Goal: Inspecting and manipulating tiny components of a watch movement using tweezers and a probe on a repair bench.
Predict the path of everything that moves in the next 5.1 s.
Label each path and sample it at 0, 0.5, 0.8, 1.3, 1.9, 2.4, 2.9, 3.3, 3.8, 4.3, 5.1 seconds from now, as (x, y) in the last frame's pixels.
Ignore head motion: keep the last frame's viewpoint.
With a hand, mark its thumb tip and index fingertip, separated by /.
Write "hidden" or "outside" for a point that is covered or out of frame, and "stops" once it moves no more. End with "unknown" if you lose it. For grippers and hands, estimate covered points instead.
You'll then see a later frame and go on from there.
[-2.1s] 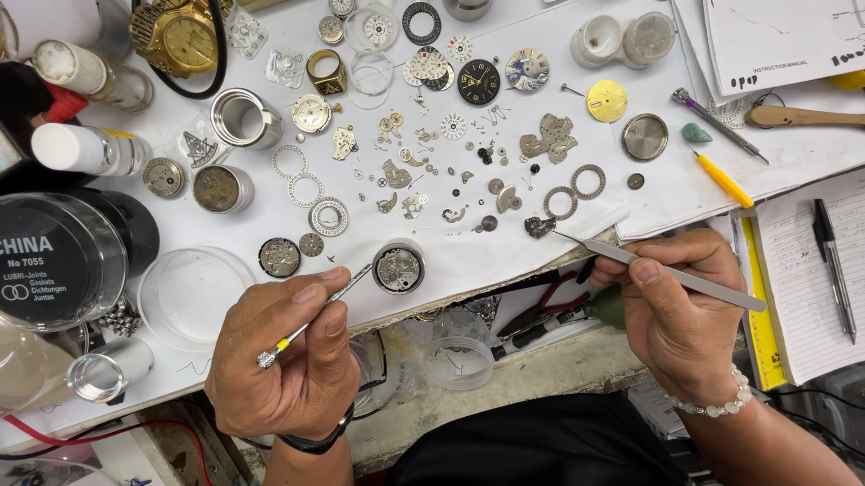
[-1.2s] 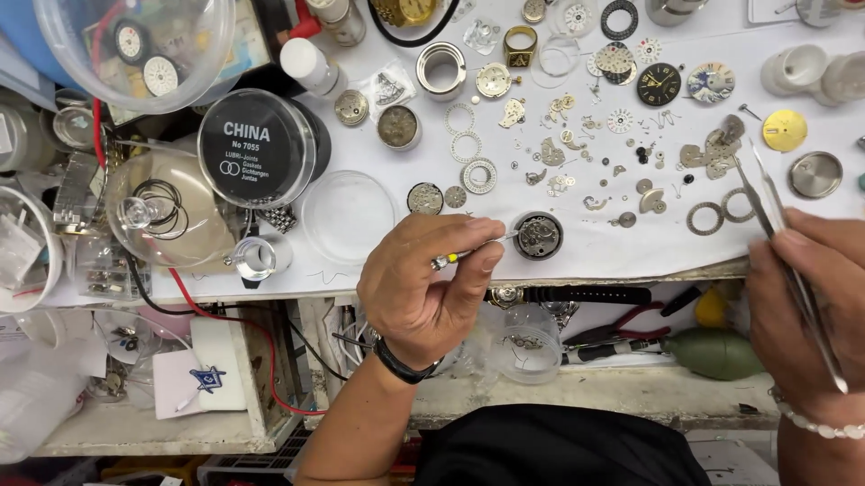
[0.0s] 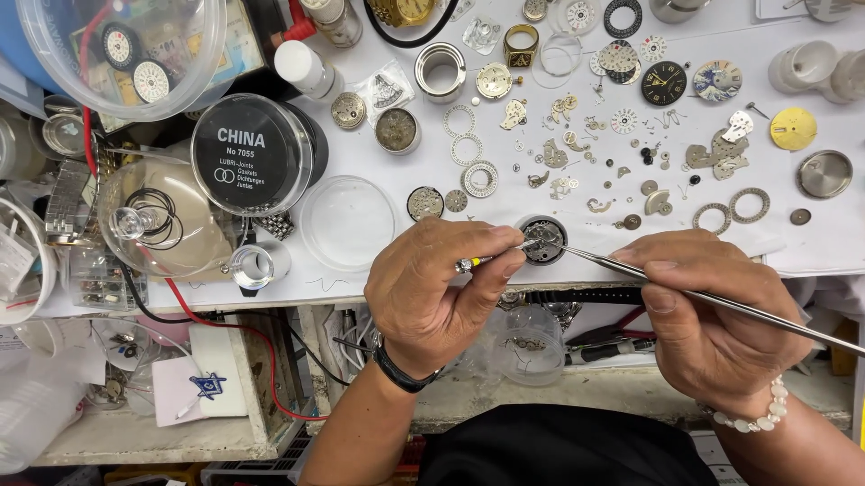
left hand: (514, 253)/(498, 238) (513, 249)/(501, 238) (515, 249)/(500, 238) (507, 249)/(492, 234) (507, 247)/(495, 232) (505, 245)/(493, 234) (520, 259)/(509, 241) (530, 259)/(516, 242) (529, 256)/(514, 241) (530, 256)/(515, 242) (500, 245)/(491, 233)

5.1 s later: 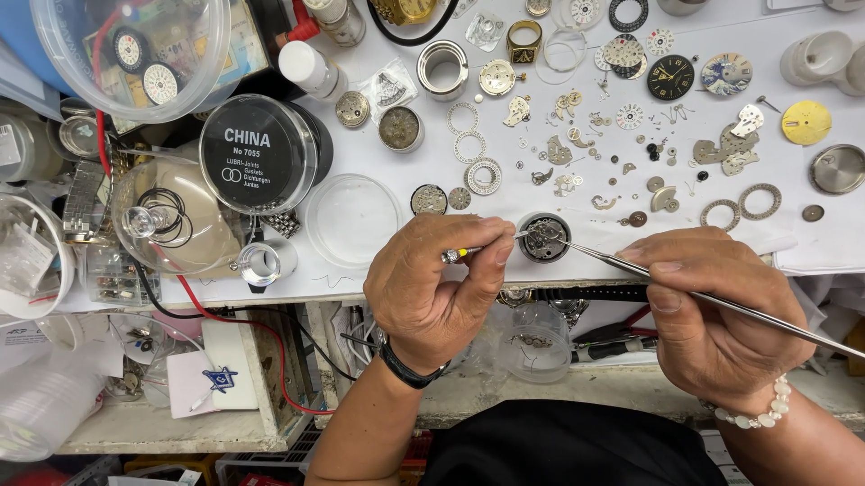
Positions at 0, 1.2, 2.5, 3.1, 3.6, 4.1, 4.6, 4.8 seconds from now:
steel tweezers: (718, 300) (652, 350) (645, 343) (644, 342) (647, 342) (647, 343) (651, 345) (655, 343)
right hand: (660, 276)/(668, 271) (630, 320)/(629, 319) (630, 317)/(622, 317) (627, 320)/(620, 315) (625, 318)/(620, 315) (622, 315)/(621, 315) (625, 320)/(624, 317) (676, 355)/(630, 315)

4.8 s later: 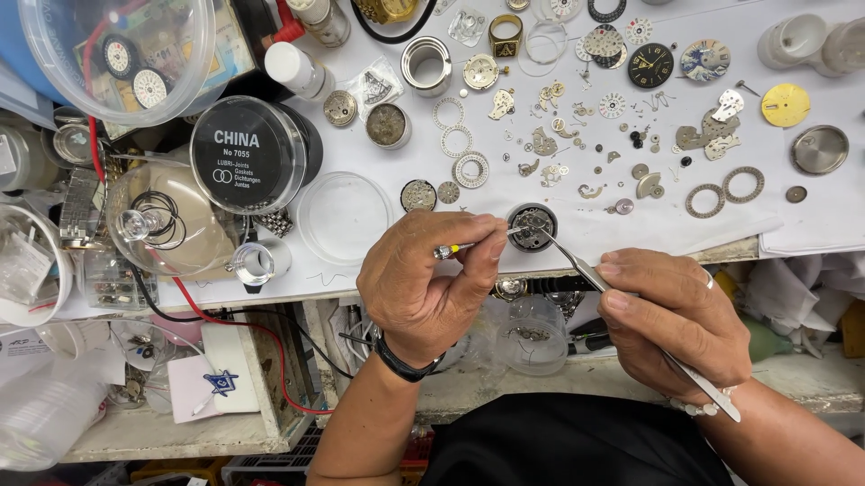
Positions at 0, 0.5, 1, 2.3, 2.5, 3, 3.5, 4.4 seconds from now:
steel tweezers: (641, 325) (639, 327) (637, 327) (643, 321) (654, 324) (682, 294) (684, 289) (634, 320)
right hand: (660, 335)/(616, 299) (613, 304)/(610, 300) (618, 303)/(610, 300) (617, 296)/(615, 293) (629, 304)/(630, 297) (655, 258)/(669, 262) (654, 254)/(663, 252) (616, 305)/(614, 303)

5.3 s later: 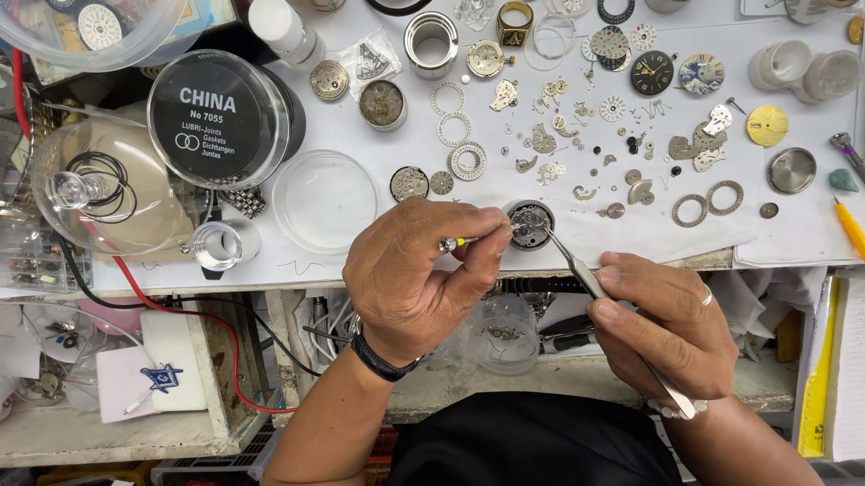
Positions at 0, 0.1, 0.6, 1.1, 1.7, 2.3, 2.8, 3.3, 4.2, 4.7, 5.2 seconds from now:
steel tweezers: (622, 323) (625, 324) (655, 279) (682, 277) (758, 254) (724, 233) (725, 239) (621, 325) (608, 322) (615, 322) (637, 313)
right hand: (603, 307)/(604, 303) (606, 308)/(612, 306) (619, 248)/(639, 243) (638, 244)/(653, 237) (735, 212)/(745, 212) (708, 200)/(715, 203) (713, 203)/(717, 206) (603, 315)/(608, 315) (591, 314)/(593, 309) (601, 314)/(605, 312) (620, 301)/(632, 300)

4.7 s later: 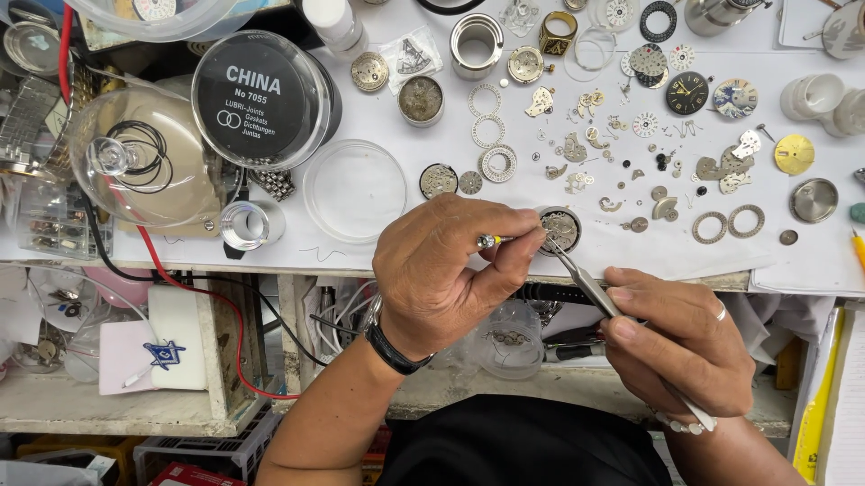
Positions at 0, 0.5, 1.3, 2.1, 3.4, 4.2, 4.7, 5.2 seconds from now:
steel tweezers: (630, 333) (653, 326) (789, 376) hidden (434, 224) stops
yellow-banded precision screwdriver: (511, 236) (505, 237) (470, 355) hidden hidden hidden outside outside
purple-banded precision screwdriver: outside outside outside outside hidden (749, 277) (641, 248) (628, 245)
left hand: (535, 230)/(523, 220) (537, 229)/(524, 219) (526, 324)/(510, 303) (525, 376)/(542, 362) (519, 246)/(517, 228) (526, 242)/(519, 225) (512, 242)/(500, 224) (511, 243)/(495, 226)
right hand: (616, 325)/(621, 323) (636, 314)/(649, 314) (765, 425)/(792, 393) outside unknown

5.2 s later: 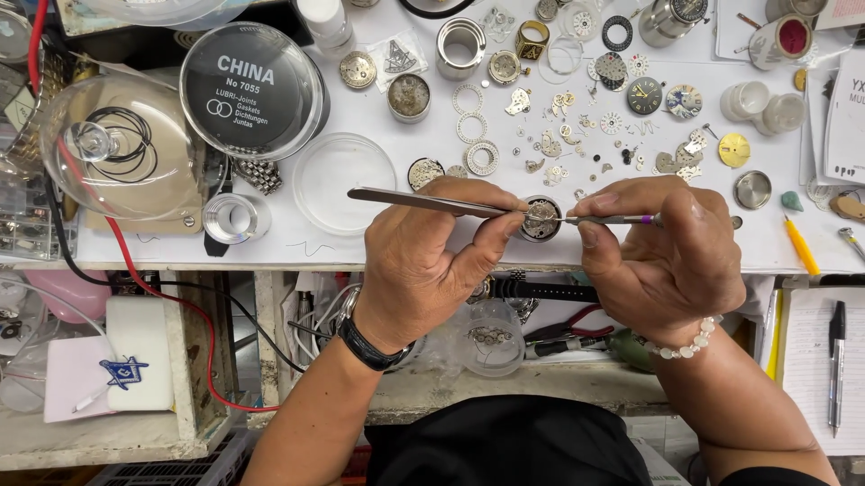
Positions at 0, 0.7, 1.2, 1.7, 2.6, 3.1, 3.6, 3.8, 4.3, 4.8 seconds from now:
purple-banded precision screwdriver: (619, 219) (613, 219) (611, 216) (609, 216) (607, 218) (600, 221) stops
right hand: (592, 217)/(682, 202) (583, 215)/(664, 201) (600, 214)/(659, 192) (595, 212)/(659, 192) (606, 210)/(658, 197) (601, 203)/(633, 199) (618, 213)/(632, 195) (601, 216)/(625, 193) (598, 211)/(630, 196) (598, 211)/(627, 189)

